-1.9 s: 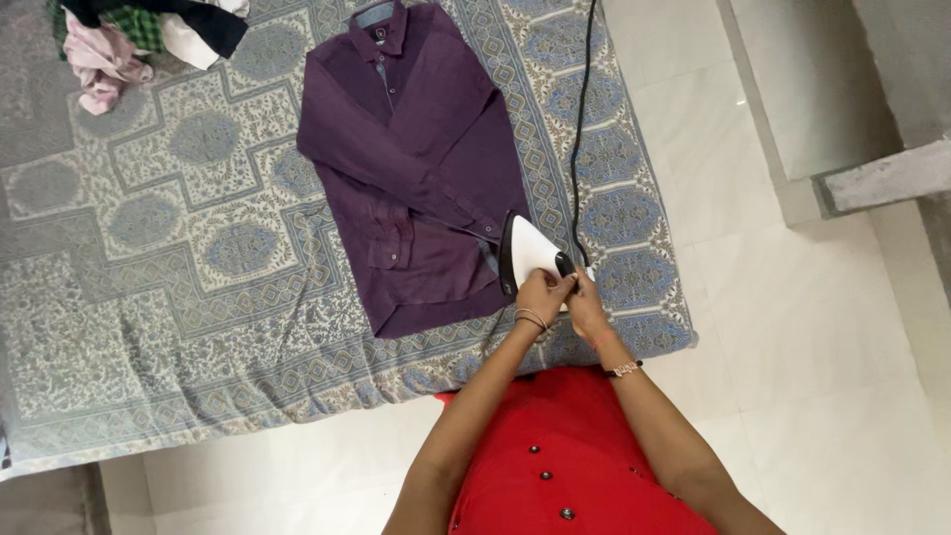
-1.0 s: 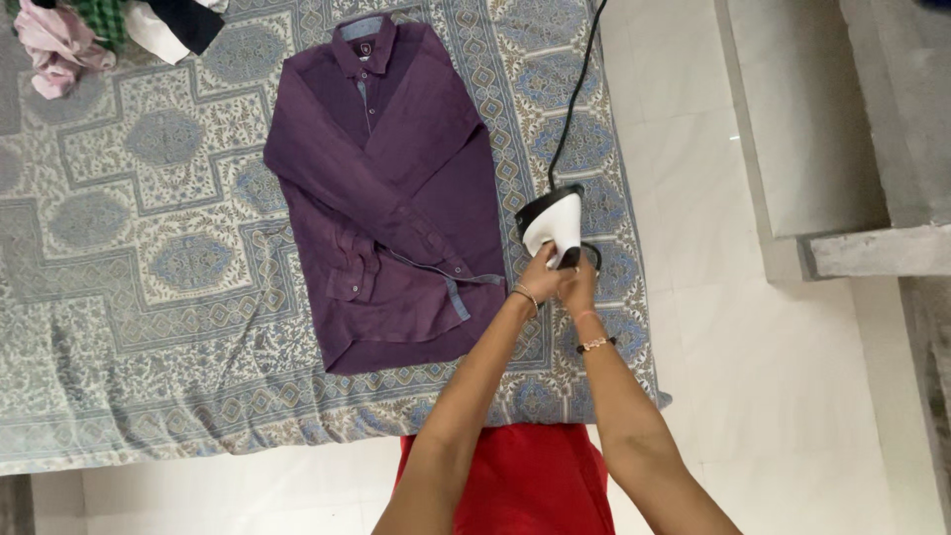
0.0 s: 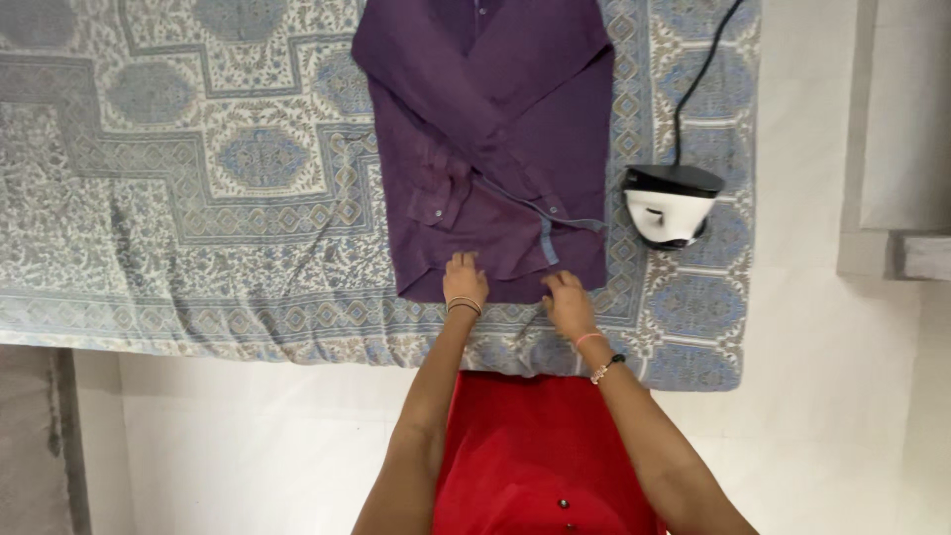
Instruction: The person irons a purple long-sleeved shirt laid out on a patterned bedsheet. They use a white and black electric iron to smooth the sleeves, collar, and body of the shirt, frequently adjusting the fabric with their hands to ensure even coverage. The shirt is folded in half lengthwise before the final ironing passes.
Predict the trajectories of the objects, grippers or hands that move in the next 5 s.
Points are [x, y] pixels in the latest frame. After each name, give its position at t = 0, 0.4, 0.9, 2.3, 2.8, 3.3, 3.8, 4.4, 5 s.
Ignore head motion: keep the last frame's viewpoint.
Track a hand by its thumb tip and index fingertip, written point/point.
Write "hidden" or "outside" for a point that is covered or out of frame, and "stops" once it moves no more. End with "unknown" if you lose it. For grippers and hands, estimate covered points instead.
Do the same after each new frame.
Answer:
white and black electric iron: [670, 205] [670, 205] [670, 205] [670, 205] [652, 205] [543, 246] [557, 255] [542, 263] [425, 237]
purple long-sleeved shirt: [490, 122] [482, 124] [462, 130] [478, 134] [489, 105] stops
left hand: [484, 272]/[477, 252] [425, 262]/[434, 248] [348, 271]/[350, 264] [495, 324]/[500, 291] [634, 273]/[637, 238] [486, 301]/[491, 281] [484, 307]/[494, 282] [414, 259]/[396, 243] [376, 257]/[371, 256]
right hand: [545, 298]/[544, 280] [505, 272]/[501, 256] [425, 309]/[423, 296] [565, 305]/[601, 288] [639, 241]/[660, 232] [535, 271]/[541, 249] [541, 275]/[556, 257] [518, 276]/[541, 265] [407, 255]/[422, 240]

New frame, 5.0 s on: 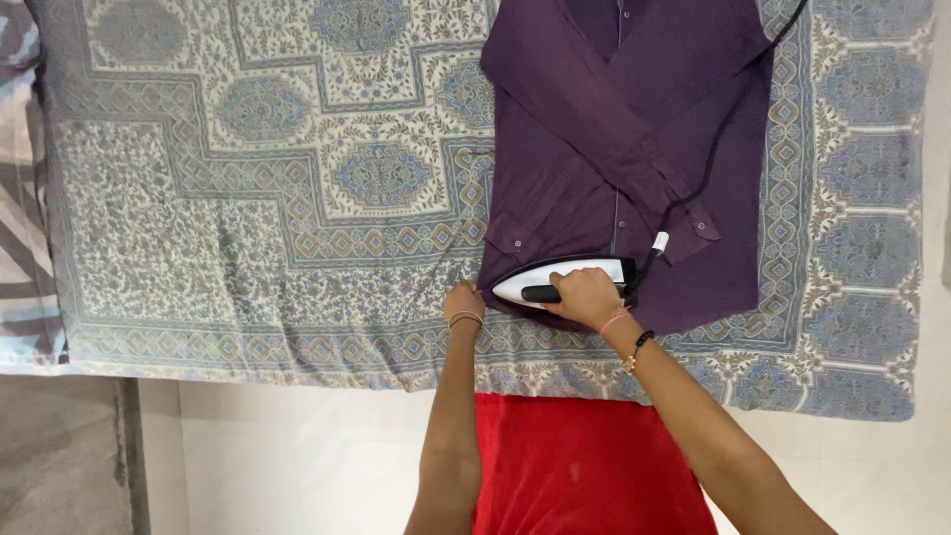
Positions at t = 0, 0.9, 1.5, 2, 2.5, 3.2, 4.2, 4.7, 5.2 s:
white and black electric iron: [562, 284] [593, 229] [564, 200] [552, 200] [578, 230] [679, 231] [752, 123] [746, 85] outside
left hand: [479, 291]/[472, 290] [505, 287]/[504, 257] [469, 281]/[461, 280] [473, 275]/[465, 259] [484, 278]/[480, 263] [602, 289]/[621, 257] [648, 187]/[658, 147] [637, 120]/[641, 70] [649, 39]/outside
right hand: [543, 305]/[557, 286] [577, 260]/[588, 238] [552, 234]/[562, 208] [532, 230]/[547, 204] [558, 268]/[568, 243] [669, 223]/[697, 232] [764, 114]/[802, 101] [754, 78]/[787, 65] outside

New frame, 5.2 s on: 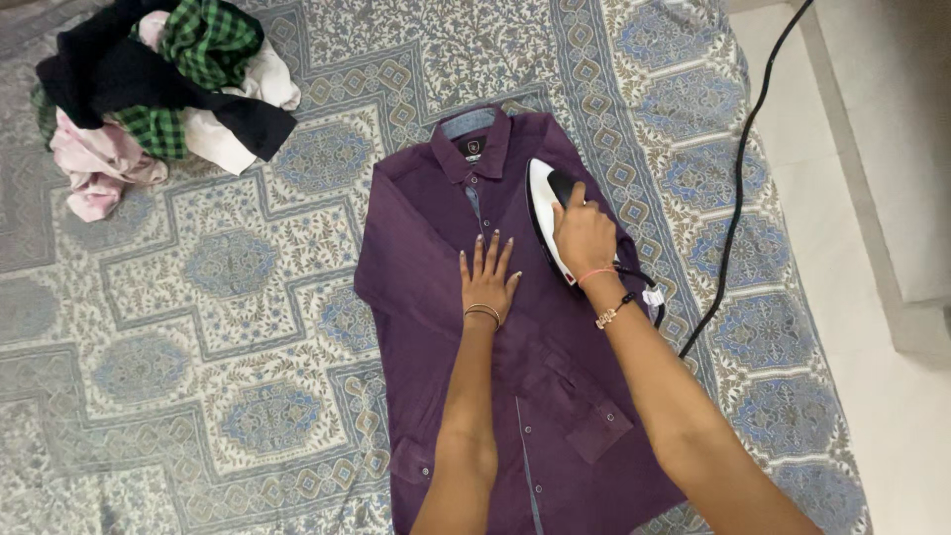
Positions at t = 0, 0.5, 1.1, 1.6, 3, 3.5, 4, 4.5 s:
white and black electric iron: [559, 217] [596, 182] [519, 178] [420, 274] [390, 297] [414, 371] [444, 408] [517, 365]
left hand: [521, 274]/[512, 239] [510, 264]/[503, 230] [499, 258]/[483, 224] [385, 265]/[366, 240] [353, 282]/[348, 268] [421, 417]/[396, 386] [417, 446]/[390, 417] [497, 403]/[474, 366]
right hand: [555, 206]/[584, 186] [595, 166]/[627, 157] [519, 160]/[546, 152] [423, 271]/[445, 245] [392, 296]/[413, 274] [412, 368]/[431, 342] [431, 414]/[451, 385] [514, 369]/[538, 348]

